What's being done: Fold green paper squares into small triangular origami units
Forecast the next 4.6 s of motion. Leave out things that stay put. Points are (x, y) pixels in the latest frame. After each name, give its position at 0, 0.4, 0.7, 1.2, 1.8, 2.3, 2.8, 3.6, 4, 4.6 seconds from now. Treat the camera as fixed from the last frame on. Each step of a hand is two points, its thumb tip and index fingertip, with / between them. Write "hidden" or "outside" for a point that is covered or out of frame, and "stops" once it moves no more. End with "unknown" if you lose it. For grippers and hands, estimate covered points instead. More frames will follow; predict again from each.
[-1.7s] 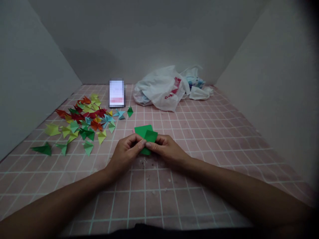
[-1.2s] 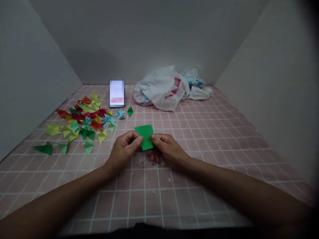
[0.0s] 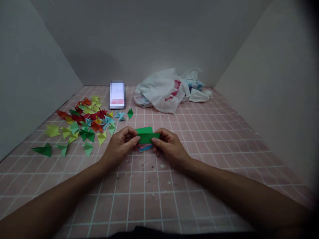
green origami paper piece: (147, 138) (145, 139) (145, 140) (145, 138) (148, 140) (147, 138) (147, 138) (146, 142) (145, 149) (147, 147)
left hand: (142, 138)/(137, 138) (141, 136)/(137, 136) (141, 138)/(138, 138) (138, 135)/(135, 135) (140, 137)/(139, 144) (138, 139)/(138, 137) (135, 135)/(136, 136) (144, 140)/(141, 135) (147, 145)/(144, 150) (145, 140)/(140, 149)
right hand: (150, 139)/(154, 139) (152, 137)/(152, 143) (149, 145)/(142, 133) (154, 140)/(151, 140) (157, 134)/(158, 139) (156, 139)/(156, 138) (156, 138)/(157, 137) (150, 139)/(153, 144) (147, 145)/(149, 149) (150, 140)/(153, 147)

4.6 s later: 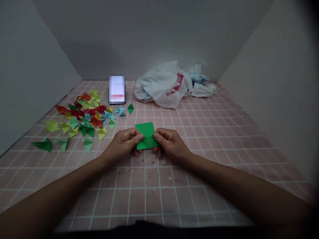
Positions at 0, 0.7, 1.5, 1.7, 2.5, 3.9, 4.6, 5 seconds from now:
green origami paper piece: (148, 143) (148, 144) (144, 141) (141, 138) (142, 139) (143, 137) (146, 139) (147, 140)
right hand: (151, 135)/(154, 143) (150, 137)/(155, 144) (151, 134)/(155, 143) (156, 126)/(155, 135) (150, 134)/(154, 143) (151, 138)/(150, 133) (150, 138)/(153, 139) (151, 137)/(156, 143)

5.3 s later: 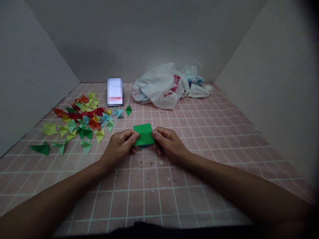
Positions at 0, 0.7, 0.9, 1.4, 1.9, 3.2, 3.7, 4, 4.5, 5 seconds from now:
green origami paper piece: (145, 139) (147, 144) (145, 139) (145, 139) (144, 145) stops
left hand: (140, 134)/(138, 144) (147, 143)/(142, 149) (146, 141)/(139, 146) (144, 139)/(140, 138) (145, 141)/(142, 148) (144, 142)/(141, 138) (143, 142)/(141, 140) (143, 142)/(142, 140) (143, 141)/(142, 138) (142, 142)/(143, 142)
right hand: (150, 133)/(154, 142) (148, 136)/(155, 140) (146, 140)/(151, 142) (148, 139)/(152, 138) (148, 142)/(148, 139) (149, 142)/(150, 138) (151, 141)/(151, 139) (152, 141)/(151, 139) (149, 142)/(151, 136) (151, 140)/(152, 137)

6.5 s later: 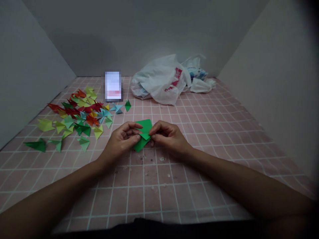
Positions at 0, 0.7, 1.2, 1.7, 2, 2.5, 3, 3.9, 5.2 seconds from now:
left hand: (143, 136)/(141, 130) (143, 136)/(142, 132) (141, 136)/(141, 134) (146, 134)/(142, 140) (145, 134)/(142, 138) (145, 135)/(142, 137) (146, 136)/(142, 139) stops
right hand: (151, 139)/(152, 136) (154, 139)/(151, 140) (154, 140)/(151, 142) (153, 140)/(150, 141) stops

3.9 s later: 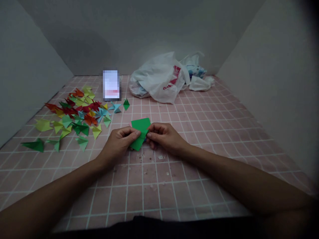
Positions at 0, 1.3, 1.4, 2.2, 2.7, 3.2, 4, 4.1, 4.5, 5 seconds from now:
left hand: (143, 132)/(142, 139) (144, 134)/(139, 139) (144, 133)/(139, 139) (146, 134)/(141, 139) (143, 134)/(140, 139) (145, 134)/(141, 140) (140, 132)/(138, 130) (140, 133)/(138, 131) (139, 131)/(139, 130) (141, 131)/(140, 137)

